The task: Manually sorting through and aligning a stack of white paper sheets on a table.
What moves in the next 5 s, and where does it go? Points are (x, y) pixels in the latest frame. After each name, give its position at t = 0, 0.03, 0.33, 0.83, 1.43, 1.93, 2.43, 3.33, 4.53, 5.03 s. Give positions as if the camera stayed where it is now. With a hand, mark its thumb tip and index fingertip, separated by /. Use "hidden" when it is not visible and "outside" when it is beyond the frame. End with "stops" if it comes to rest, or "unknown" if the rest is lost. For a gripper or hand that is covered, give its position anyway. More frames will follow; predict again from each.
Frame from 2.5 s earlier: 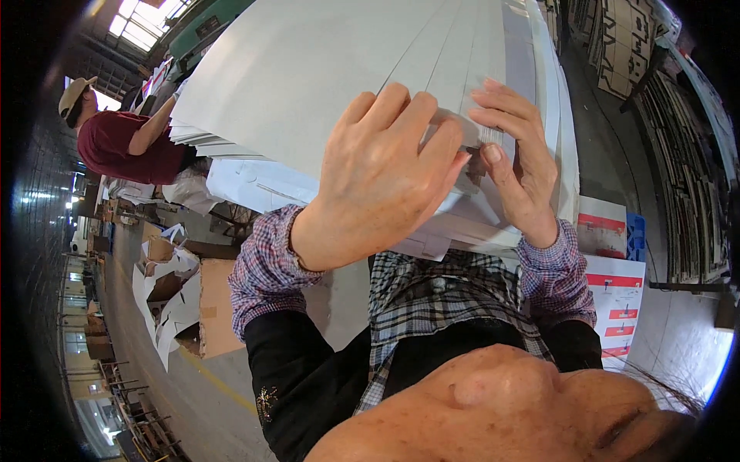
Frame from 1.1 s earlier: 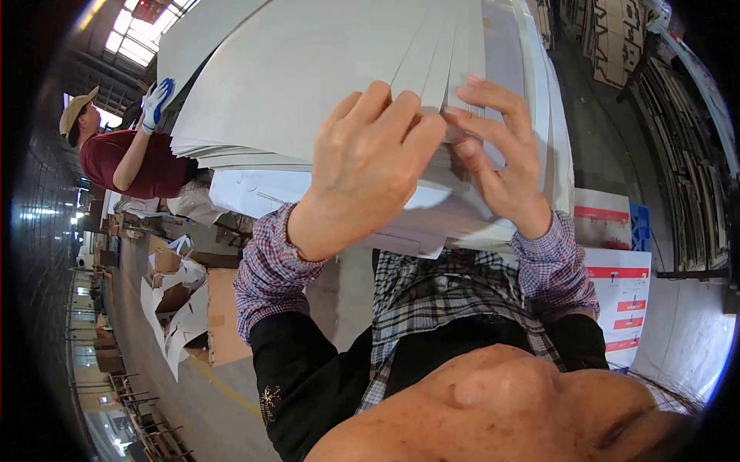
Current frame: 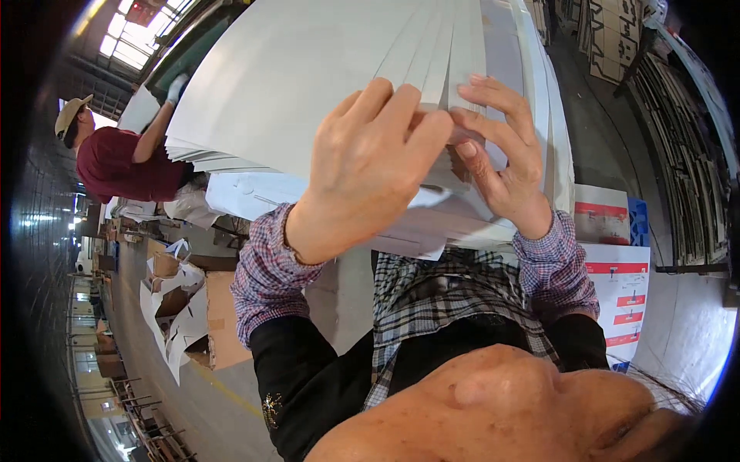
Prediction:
left hand: (421, 132)/(428, 124) (416, 134)/(422, 126) (431, 150)/(440, 125) (421, 136)/(436, 115) (442, 122)/(457, 111) (422, 152)/(431, 136) (427, 121)/(434, 112) (427, 150)/(441, 128) (425, 133)/(441, 122) (435, 141)/(435, 128)
right hand: (452, 145)/(453, 117) (454, 144)/(453, 117) (468, 143)/(458, 114) (463, 139)/(470, 102) (447, 145)/(453, 118) (470, 141)/(466, 114) (458, 148)/(454, 123) (465, 145)/(457, 114) (451, 143)/(456, 112) (472, 146)/(464, 112)

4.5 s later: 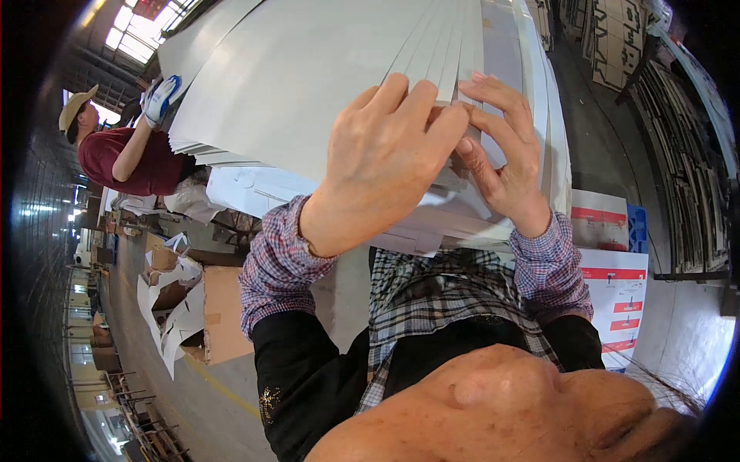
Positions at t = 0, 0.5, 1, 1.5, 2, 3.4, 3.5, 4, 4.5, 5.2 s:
left hand: (426, 129)/(442, 119) (436, 138)/(435, 124) (450, 120)/(461, 111) (431, 139)/(432, 130) (430, 130)/(433, 120) (434, 142)/(445, 122) (432, 142)/(445, 121) (447, 118)/(458, 102) (427, 127)/(436, 117) (431, 134)/(446, 114)
right hand: (452, 141)/(457, 110) (472, 144)/(465, 110) (453, 142)/(456, 117) (471, 142)/(469, 113) (470, 137)/(473, 102) (467, 140)/(464, 108) (468, 142)/(470, 102) (457, 145)/(458, 114) (459, 138)/(456, 114) (471, 145)/(468, 104)

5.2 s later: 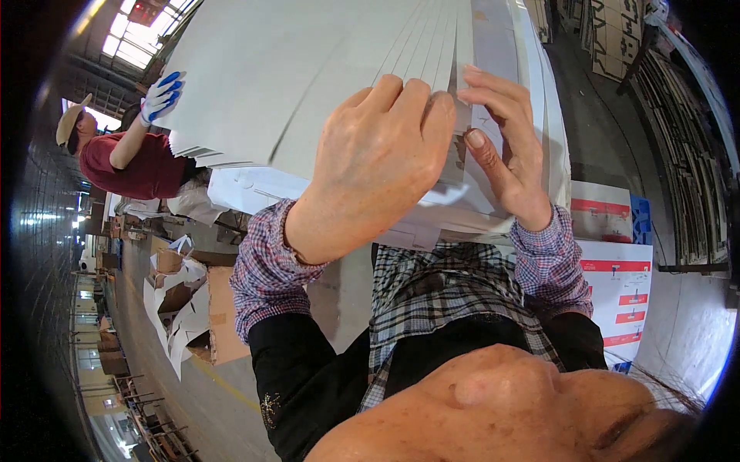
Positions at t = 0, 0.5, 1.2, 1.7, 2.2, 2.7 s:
left hand: (423, 129)/(437, 108) (430, 119)/(434, 104) (424, 125)/(438, 110) (431, 139)/(439, 112) (435, 105)/(436, 100) (438, 111)/(454, 86)
right hand: (464, 138)/(460, 97) (467, 132)/(474, 89) (444, 135)/(448, 113) (467, 133)/(464, 100) (454, 137)/(458, 104) (440, 137)/(442, 106)

